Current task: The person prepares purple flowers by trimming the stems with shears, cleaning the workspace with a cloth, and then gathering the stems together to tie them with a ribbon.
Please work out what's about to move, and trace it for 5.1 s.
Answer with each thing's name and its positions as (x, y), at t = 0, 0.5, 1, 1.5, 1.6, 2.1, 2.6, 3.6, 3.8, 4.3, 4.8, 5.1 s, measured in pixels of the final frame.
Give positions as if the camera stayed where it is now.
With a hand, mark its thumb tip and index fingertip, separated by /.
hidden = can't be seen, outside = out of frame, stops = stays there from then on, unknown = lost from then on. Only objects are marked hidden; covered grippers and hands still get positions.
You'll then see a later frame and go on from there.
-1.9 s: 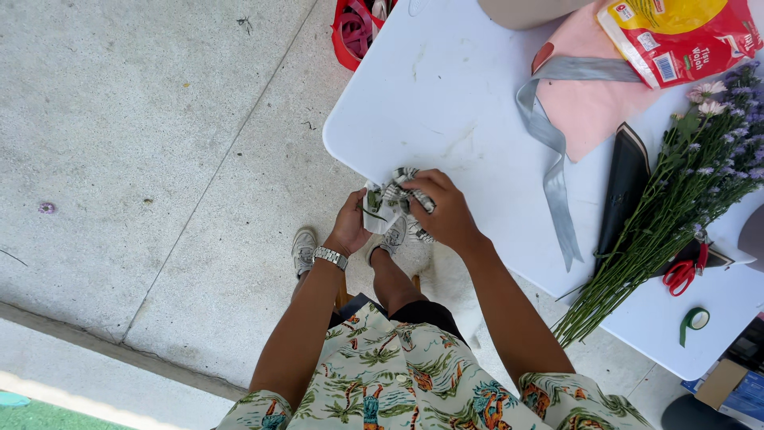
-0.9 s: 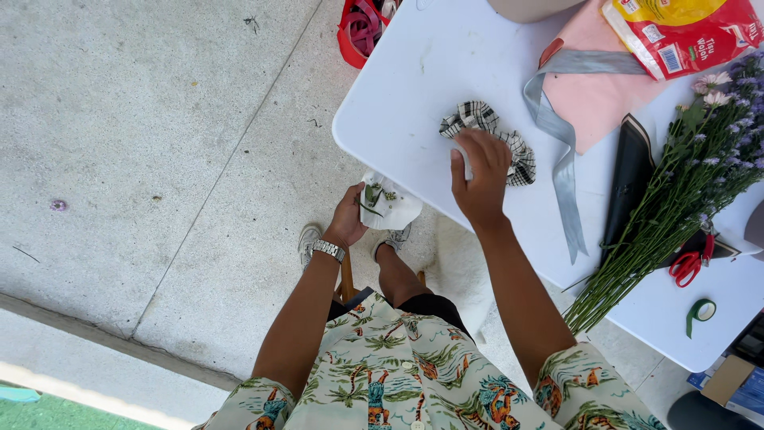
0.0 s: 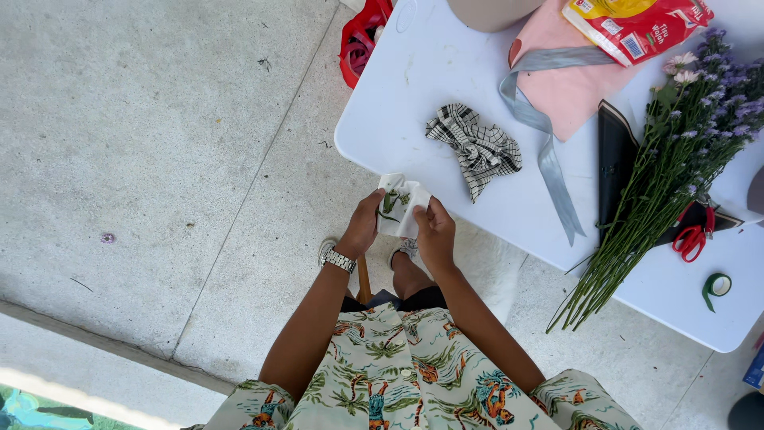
white tissue with stem clippings: (401, 205) (452, 156) (484, 127) (476, 121) (471, 118) (545, 112) (503, 90) outside hidden hidden hidden hidden
red-handled scissors: (692, 239) (692, 239) (692, 239) (692, 239) (692, 239) (692, 239) (692, 239) (692, 239) (692, 239) (692, 239) (683, 227) (700, 234)
left hand: (380, 191)/(393, 188) (446, 159)/(445, 135) (491, 127)/(500, 120) (477, 110)/(477, 122) (473, 109)/(476, 119) (553, 118)/(555, 108) (503, 86)/(512, 75) outside outside outside (515, 158)/(518, 160) (588, 214)/(583, 218)
right hand: (418, 209)/(416, 202) (457, 187)/(450, 158) (480, 159)/(484, 124) (476, 139)/(482, 123) (486, 133)/(491, 120) (535, 127)/(544, 130) (507, 102)/(506, 98) (473, 111)/(469, 110) (488, 141)/(485, 141) (577, 199)/(577, 195) (656, 231)/(664, 241) (674, 238)/(687, 251)

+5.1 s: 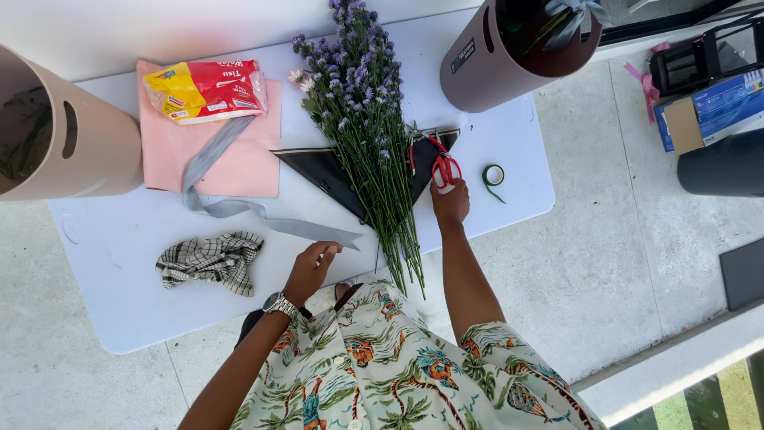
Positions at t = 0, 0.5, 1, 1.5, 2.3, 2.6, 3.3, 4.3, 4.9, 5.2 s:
red-handled scissors: (445, 168) (478, 169) (478, 169) (478, 169) (478, 169) (478, 169) (478, 169) (478, 169) (476, 168) (474, 184)
green tape roll: (493, 176) (498, 174) (472, 212) (411, 277) (439, 265) (447, 270) (449, 257) (439, 199) stops
left hand: (333, 247)/(341, 245) (348, 255)/(354, 255) (352, 267)/(360, 259) (376, 272)/(387, 275) (386, 272)/(389, 266) (341, 269)/(342, 272) (278, 253)/(271, 229) (395, 218)/(397, 216) (385, 216)/(386, 213) (386, 207)/(387, 206)
right hand: (434, 184)/(454, 182) (497, 185)/(498, 174) (467, 222)/(471, 224) (417, 284)/(414, 279) (425, 267)/(429, 268) (433, 274)/(446, 281) (450, 255)/(457, 268) (424, 209)/(435, 204) (466, 179)/(483, 177) (466, 204)/(469, 206)

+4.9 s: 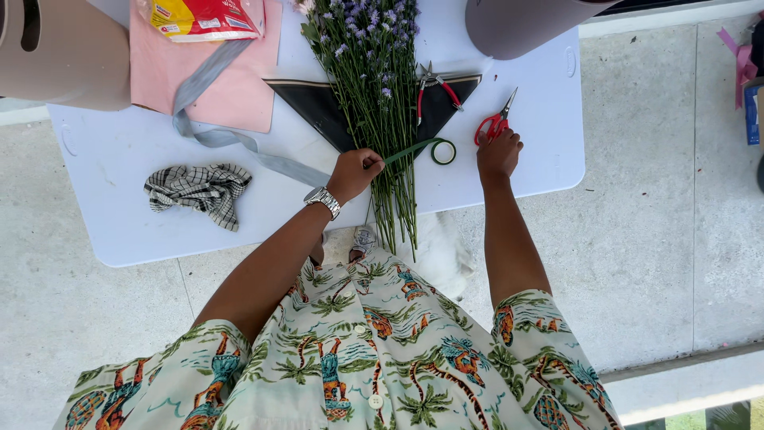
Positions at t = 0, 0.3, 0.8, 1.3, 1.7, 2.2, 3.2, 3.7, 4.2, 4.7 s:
red-handled scissors: (498, 122) (489, 138) (407, 189) (404, 187) (443, 171) (473, 155) stops
strip of green tape: hidden hidden hidden hidden (358, 139) (373, 134) (412, 187) (392, 174) (373, 161) (354, 148)
left hand: (382, 162)/(384, 159) (381, 151)/(384, 151) (386, 157)/(390, 159) (383, 163)/(386, 164) (350, 145)/(353, 144) (364, 140)/(372, 136) (411, 193)/(380, 193) (411, 192)/(405, 195) (361, 158)/(383, 170) (363, 145)/(364, 150)
right hand: (484, 133)/(504, 134) (477, 160)/(480, 164) (432, 181)/(391, 212) (425, 175)/(388, 212) (443, 163)/(429, 188) (411, 148)/(395, 136) (414, 192)/(405, 198) (397, 171)/(396, 174) (393, 167)/(392, 171) (402, 167)/(401, 171)

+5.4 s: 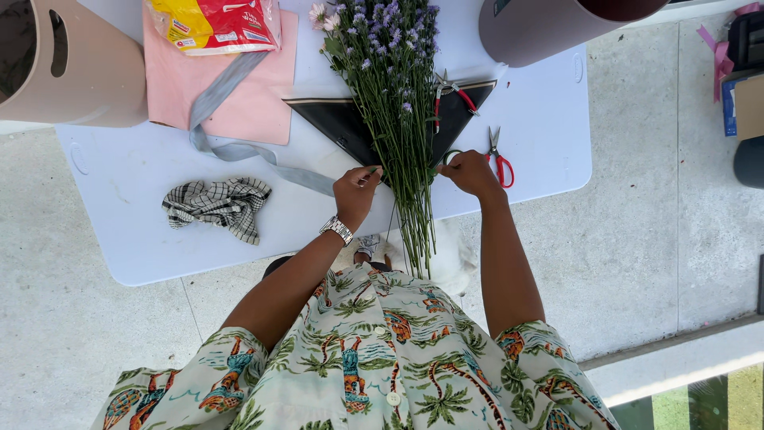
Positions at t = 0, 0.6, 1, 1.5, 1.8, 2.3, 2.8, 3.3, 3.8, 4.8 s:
left hand: (379, 172)/(378, 167) (395, 162)/(402, 161) (395, 167)/(410, 169) (396, 158)/(402, 154) (400, 167)/(400, 161) (405, 177)/(403, 175) (406, 170)/(406, 165) (402, 170)/(392, 170) (373, 176)/(367, 180) (384, 176)/(380, 179)
right hand: (442, 168)/(448, 173) (419, 154)/(412, 160) (408, 181)/(392, 155) (402, 170)/(400, 152) (407, 164)/(407, 164) (405, 166)/(404, 164) (411, 166)/(408, 164) (419, 168)/(416, 165) (441, 169)/(438, 168) (426, 176)/(429, 182)

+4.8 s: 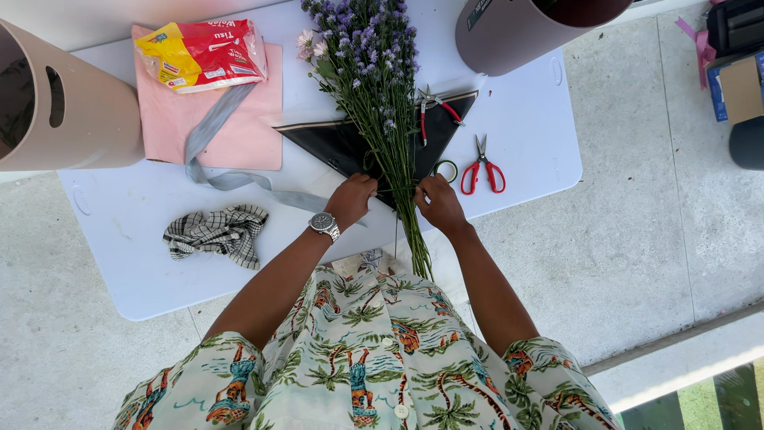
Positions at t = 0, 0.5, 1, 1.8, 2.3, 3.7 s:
left hand: (376, 192)/(372, 195) (374, 194)/(376, 195) (366, 192)/(364, 196) (369, 189)/(374, 192) (386, 188)/(393, 180) (381, 191)/(380, 193)

